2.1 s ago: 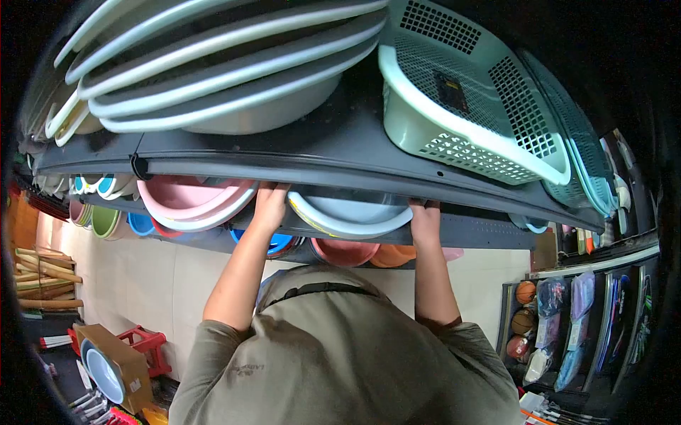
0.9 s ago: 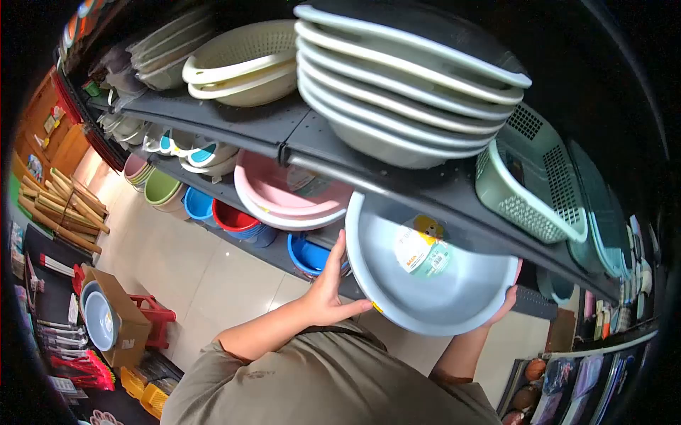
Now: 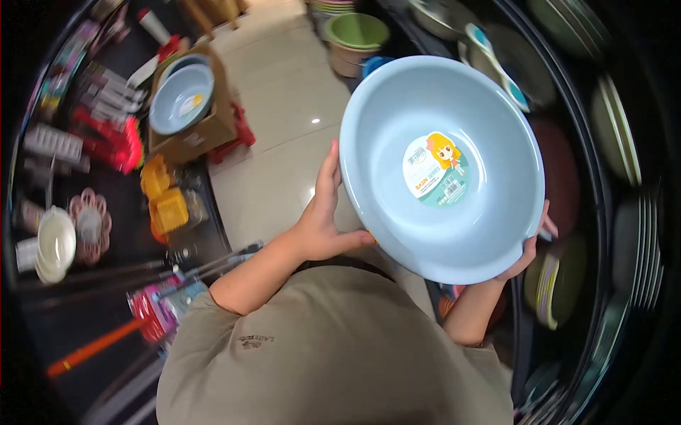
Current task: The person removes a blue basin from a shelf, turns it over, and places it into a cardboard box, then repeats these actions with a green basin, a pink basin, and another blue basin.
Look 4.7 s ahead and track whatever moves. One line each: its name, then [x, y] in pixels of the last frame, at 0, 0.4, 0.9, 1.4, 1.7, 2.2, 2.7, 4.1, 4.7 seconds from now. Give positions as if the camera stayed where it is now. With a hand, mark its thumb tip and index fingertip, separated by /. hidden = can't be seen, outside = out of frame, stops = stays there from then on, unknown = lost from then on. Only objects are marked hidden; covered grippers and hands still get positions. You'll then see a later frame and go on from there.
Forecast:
light blue plastic basin: [442, 170] [235, 111] [207, 90] [190, 88] [173, 87] [159, 96] [173, 102] stops
left hand: [372, 240]/[334, 141] [191, 180]/[171, 159] [181, 134]/[161, 140] [171, 127]/[159, 134] [154, 124]/[145, 130] [144, 128]/[136, 129] [158, 130]/[149, 131] [268, 96]/[272, 89] [387, 136]/[393, 136]
right hand: [538, 237]/[543, 202] [310, 87]/[332, 53] [255, 56]/[255, 37] [226, 51]/[225, 38] [201, 55]/[200, 44] [177, 77]/[181, 65] [191, 87]/[200, 76] [316, 210]/[325, 213] [322, 238]/[324, 241]

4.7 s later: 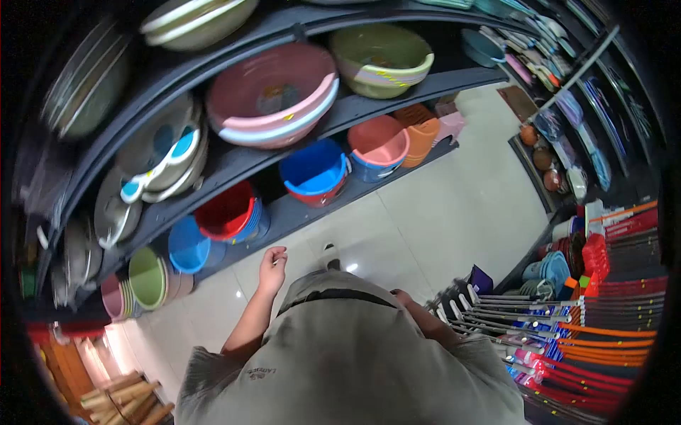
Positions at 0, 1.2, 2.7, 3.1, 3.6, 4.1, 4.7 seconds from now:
light green plastic basin: [381, 55] [400, 62] [441, 68] [438, 77] [428, 210] [414, 247] outside
left hand: [283, 257]/[282, 251] [365, 72]/[347, 62] [431, 63]/[367, 57] [450, 128]/[380, 87] [446, 272]/[366, 287] [473, 257]/[427, 341] outside
right hand: [383, 300]/[384, 296] [436, 53]/[432, 51] [461, 60]/[449, 52] [483, 69]/[464, 55] [483, 143]/[453, 112] [424, 144]/[372, 131] [283, 397]/[231, 381]

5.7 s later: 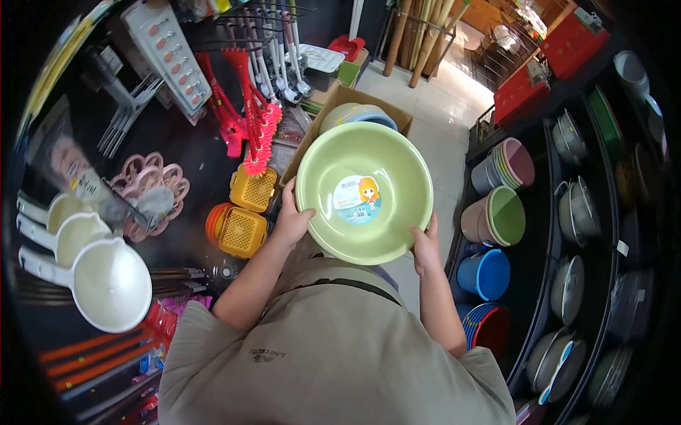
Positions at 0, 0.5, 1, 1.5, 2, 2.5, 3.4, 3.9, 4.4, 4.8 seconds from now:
light green plastic basin: [364, 193] [368, 160] [362, 158] [358, 167] [370, 163] stops
left hand: [313, 213]/[298, 179] [321, 176]/[311, 147] [317, 183]/[303, 160] [318, 189]/[303, 172] [304, 217]/[300, 207] [274, 247]/[273, 249] [361, 295]/[362, 287] [397, 318]/[399, 311] [456, 378]/[457, 373] [467, 423]/[468, 423]
right hand: [412, 228]/[430, 211] [407, 196]/[420, 184] [395, 191]/[403, 176] [390, 198]/[405, 190] [383, 234]/[396, 236] [380, 281]/[386, 282] [346, 382]/[346, 380] [353, 399]/[352, 394] [383, 416]/[383, 416] outside/[391, 423]

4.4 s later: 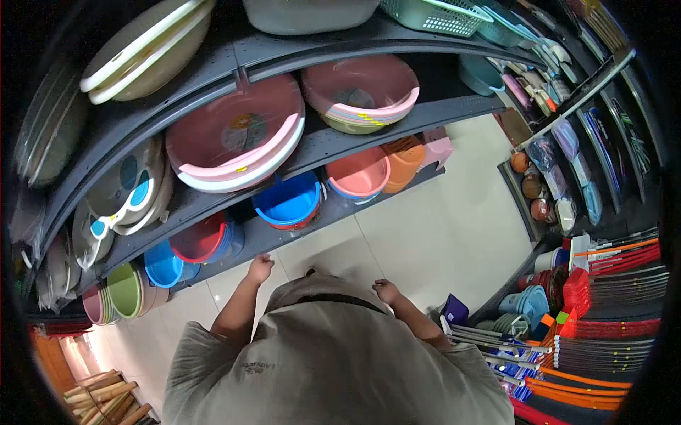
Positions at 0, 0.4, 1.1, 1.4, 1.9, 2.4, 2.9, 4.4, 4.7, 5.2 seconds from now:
pink plastic basin: [360, 89] [360, 89] [387, 93] [389, 103] [396, 103] [409, 94] [437, 69] outside outside [264, 375]
left hand: [271, 263]/[267, 258] [305, 222]/[307, 211] [333, 119]/[316, 110] [323, 115]/[317, 116] [327, 109]/[321, 111] [328, 106]/[320, 104] [394, 105]/[337, 78] [387, 417]/outside [378, 424]/outside [317, 389]/[300, 406]
right hand: [372, 294]/[372, 285] [376, 261]/[378, 259] [420, 101]/[425, 93] [413, 103]/[412, 92] [416, 105]/[414, 93] [432, 90]/[426, 80] [462, 77]/[447, 65] [402, 346]/[324, 282] [349, 321]/[280, 295] [274, 301]/[225, 268]

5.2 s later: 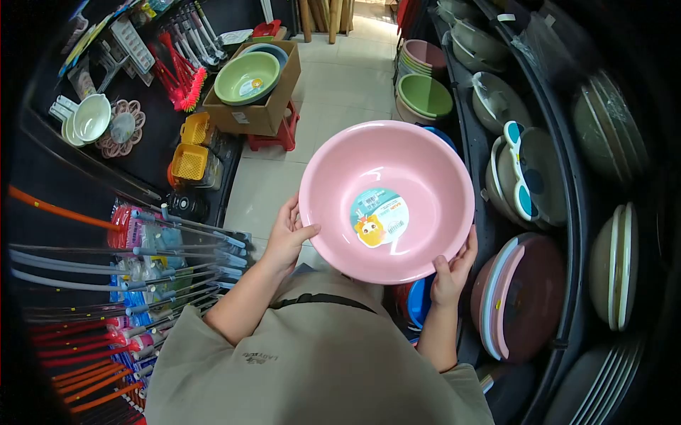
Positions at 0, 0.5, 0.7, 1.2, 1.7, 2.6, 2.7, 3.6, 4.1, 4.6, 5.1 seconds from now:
pink plastic basin: [386, 203] [311, 154] [267, 129] [222, 106] [238, 64] [236, 53] [236, 54] [243, 68] [241, 55] [273, 60] [273, 60]
left hand: [318, 226]/[301, 192] [264, 194]/[258, 183] [231, 171]/[228, 162] [198, 145]/[194, 139] [214, 96]/[208, 94] [213, 76]/[210, 73] [213, 76]/[210, 73] [222, 87]/[214, 83] [223, 64]/[222, 57] [268, 76]/[266, 74] [307, 133]/[304, 129]
right hand: [438, 255]/[469, 226] [363, 178]/[395, 147] [312, 143]/[339, 112] [262, 104]/[279, 85] [274, 65]/[290, 52] [262, 59]/[274, 47] [261, 61]/[274, 48] [257, 87]/[276, 83] [275, 125]/[288, 128] [276, 181]/[287, 187] [254, 253]/[259, 260]

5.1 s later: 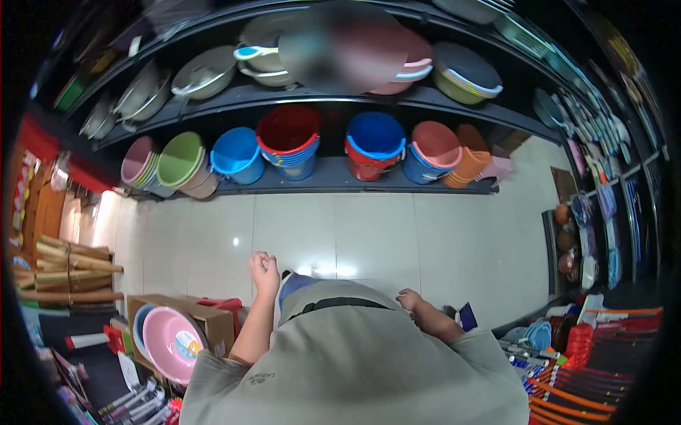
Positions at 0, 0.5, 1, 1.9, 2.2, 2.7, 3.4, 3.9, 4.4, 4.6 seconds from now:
light blue plastic basin: [468, 68] [468, 68] [468, 68] [468, 68] [468, 68] [477, 80] [485, 76] [499, 69] [506, 54] [505, 55]
left hand: [271, 258]/[266, 261] [350, 209]/[346, 208] [387, 154]/[384, 155] [430, 105]/[428, 94] [436, 73]/[424, 71] [431, 70]/[425, 69] [441, 65]/[436, 65] [467, 60]/[453, 53] [492, 70]/[459, 43] [494, 80]/[455, 51]
right hand: [394, 299]/[397, 294] [398, 302]/[399, 302] [414, 243]/[415, 245] [472, 154]/[472, 157] [501, 94]/[501, 95] [491, 88]/[493, 85] [495, 88]/[496, 82] [506, 87]/[502, 83] [521, 81]/[516, 74] [522, 82]/[516, 75]

